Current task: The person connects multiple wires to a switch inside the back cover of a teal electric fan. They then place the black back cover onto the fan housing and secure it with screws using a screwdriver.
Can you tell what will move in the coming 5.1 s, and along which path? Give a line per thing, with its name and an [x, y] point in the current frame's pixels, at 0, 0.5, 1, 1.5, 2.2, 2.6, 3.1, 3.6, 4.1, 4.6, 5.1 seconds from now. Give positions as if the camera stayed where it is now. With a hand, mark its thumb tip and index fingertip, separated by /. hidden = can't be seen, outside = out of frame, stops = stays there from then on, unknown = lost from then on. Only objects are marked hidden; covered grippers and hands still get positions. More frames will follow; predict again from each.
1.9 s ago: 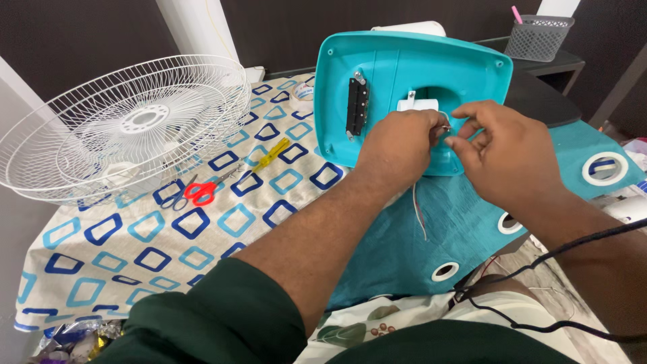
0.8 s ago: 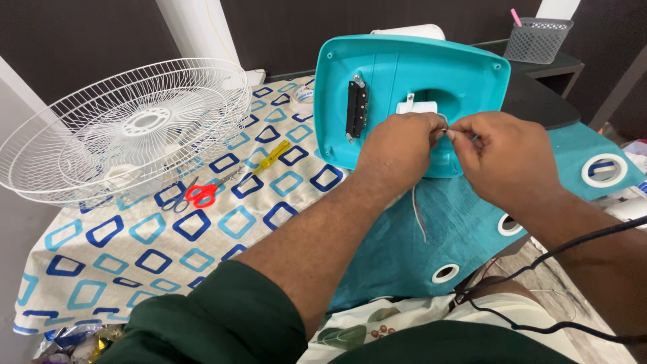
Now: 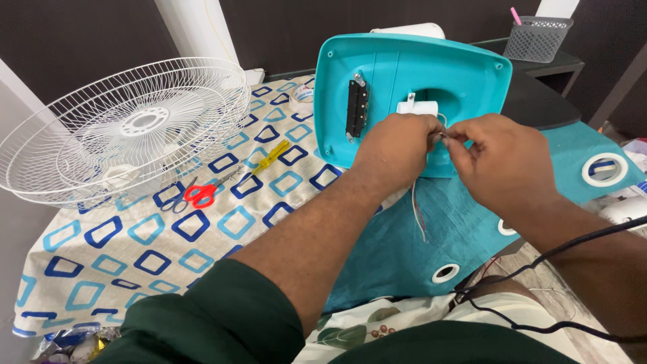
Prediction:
bundle of thin coloured fan wires: [416, 190] [416, 192] [418, 174] [411, 169] [398, 172] [379, 165] [358, 163] [361, 149] [398, 156] [385, 164] [393, 160]
left hand: [438, 138]/[440, 135] [437, 140]/[446, 128] [395, 171]/[396, 162] [427, 202]/[400, 181] [379, 205]/[383, 201] [363, 201]/[369, 185] [369, 203]/[362, 154] [348, 165]/[358, 167] [339, 165]/[349, 176] [340, 170]/[355, 173] [392, 238]/[408, 215]
right hand: [446, 145]/[448, 132] [443, 139]/[438, 147] [421, 181]/[430, 169] [420, 157]/[412, 165] [437, 157]/[422, 160] [403, 175]/[402, 193] [372, 165]/[358, 145] [374, 153]/[372, 148] [420, 107]/[418, 102] [406, 166]/[394, 145] [410, 142]/[409, 137]

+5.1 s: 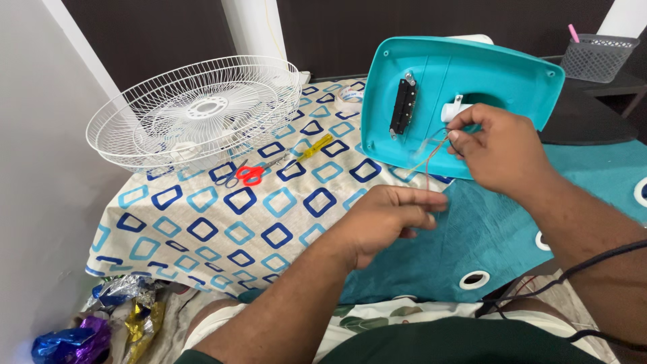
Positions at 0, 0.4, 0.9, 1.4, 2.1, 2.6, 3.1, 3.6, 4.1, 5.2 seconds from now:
bundle of thin coloured fan wires: [433, 152] [434, 157] [439, 159] [433, 172] [442, 193] [437, 194] [438, 193] [434, 191] [435, 185] [434, 182]
left hand: [426, 221]/[442, 203] [391, 161]/[400, 160] [402, 150]/[413, 152] [416, 153]/[418, 151] [373, 120]/[344, 84] [372, 132]/[365, 117] [373, 136]/[365, 122] stops
right hand: [451, 136]/[451, 132] [449, 157]/[446, 147] [453, 152]/[440, 138] [421, 160]/[419, 149] [419, 134]/[422, 137] [415, 134]/[419, 139] [415, 132]/[420, 137] [405, 134]/[419, 120] [410, 125]/[416, 121] [411, 125]/[415, 128]

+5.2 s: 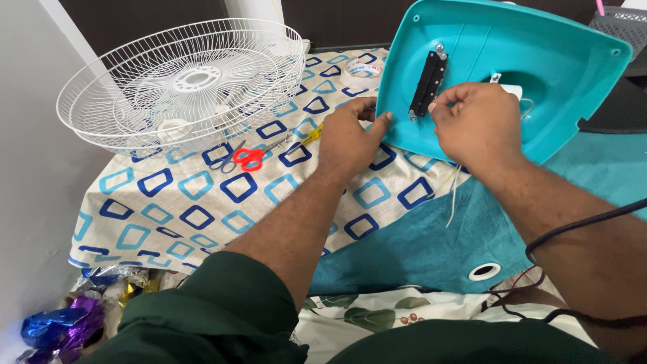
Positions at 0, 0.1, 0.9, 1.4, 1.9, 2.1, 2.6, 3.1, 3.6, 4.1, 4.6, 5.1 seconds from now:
bundle of thin coloured fan wires: [456, 172] [456, 172] [460, 157] [474, 145] [465, 151] [471, 144] [459, 145] [458, 167] [462, 150] [460, 162] [462, 164] [458, 160]
left hand: [389, 119]/[381, 105] [390, 118]/[381, 105] [389, 119]/[380, 105] [389, 117]/[380, 106] [389, 118]/[379, 109] [390, 119]/[380, 109] [386, 111]/[373, 92] [419, 104]/[422, 113] [400, 104]/[408, 133] [430, 121]/[428, 137] [399, 115]/[410, 147] [432, 129]/[422, 144]
right hand: [433, 106]/[437, 110] [432, 106]/[434, 108] [440, 115]/[448, 101] [465, 196]/[448, 180] [463, 154]/[465, 147] [464, 114]/[465, 97] [448, 98]/[451, 91] [429, 115]/[434, 105] [449, 118]/[453, 113] [437, 139]/[436, 128] [440, 142]/[443, 133] [439, 143]/[438, 138]

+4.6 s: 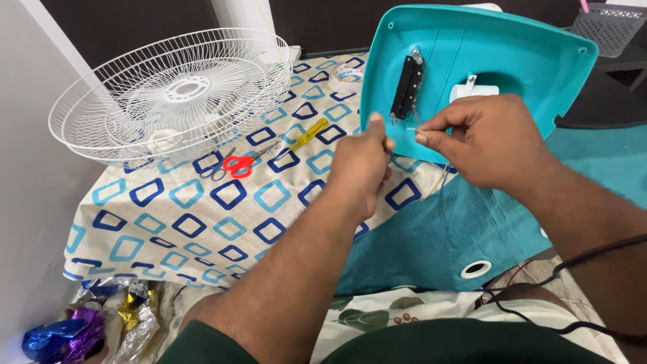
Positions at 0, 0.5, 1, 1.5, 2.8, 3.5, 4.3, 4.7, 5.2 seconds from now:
bundle of thin coloured fan wires: [443, 162] [438, 158] [427, 145] [423, 143] [425, 145] [421, 143] [437, 145] [431, 146] [428, 145]
left hand: [380, 116]/[393, 147] [411, 128]/[402, 143] [404, 132]/[406, 164] [411, 134]/[408, 136] [412, 136]/[409, 152] [401, 126]/[394, 152] [345, 65]/[339, 100] [341, 86]/[340, 110] [347, 84]/[348, 113]
right hand: [420, 141]/[423, 132] [418, 142]/[418, 137] [416, 164]/[414, 151] [418, 150]/[423, 140] [420, 152]/[428, 141] [418, 152]/[415, 145] [422, 112]/[425, 114] [416, 112]/[422, 114] [414, 110]/[422, 117]

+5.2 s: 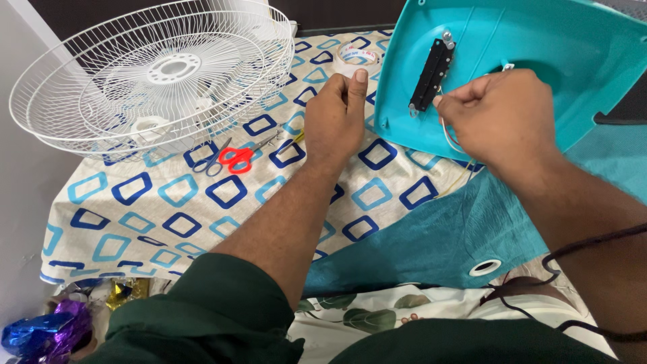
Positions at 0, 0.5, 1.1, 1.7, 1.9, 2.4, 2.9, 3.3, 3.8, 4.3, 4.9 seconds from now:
right hand: [439, 105]/[446, 112] [439, 101]/[446, 111] [435, 93]/[451, 90] [437, 97]/[449, 83] [432, 96]/[445, 77] [433, 96]/[445, 82] [433, 96]/[446, 87] [434, 103]/[448, 87] [435, 97]/[446, 85] [439, 98]/[468, 67] [433, 97]/[443, 83]

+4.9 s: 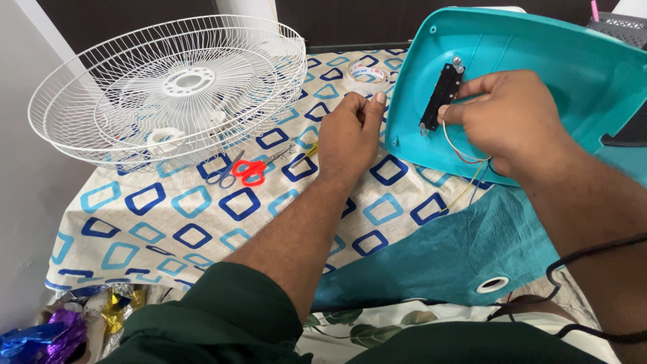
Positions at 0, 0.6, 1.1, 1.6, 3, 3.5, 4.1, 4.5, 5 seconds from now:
right hand: [442, 115]/[451, 102] [440, 115]/[448, 98] [438, 115]/[451, 100] [445, 115]/[456, 111] [454, 117]/[465, 103] [454, 118]/[465, 104] [457, 113]/[463, 111] [458, 108]/[459, 112] [471, 115]/[490, 100]

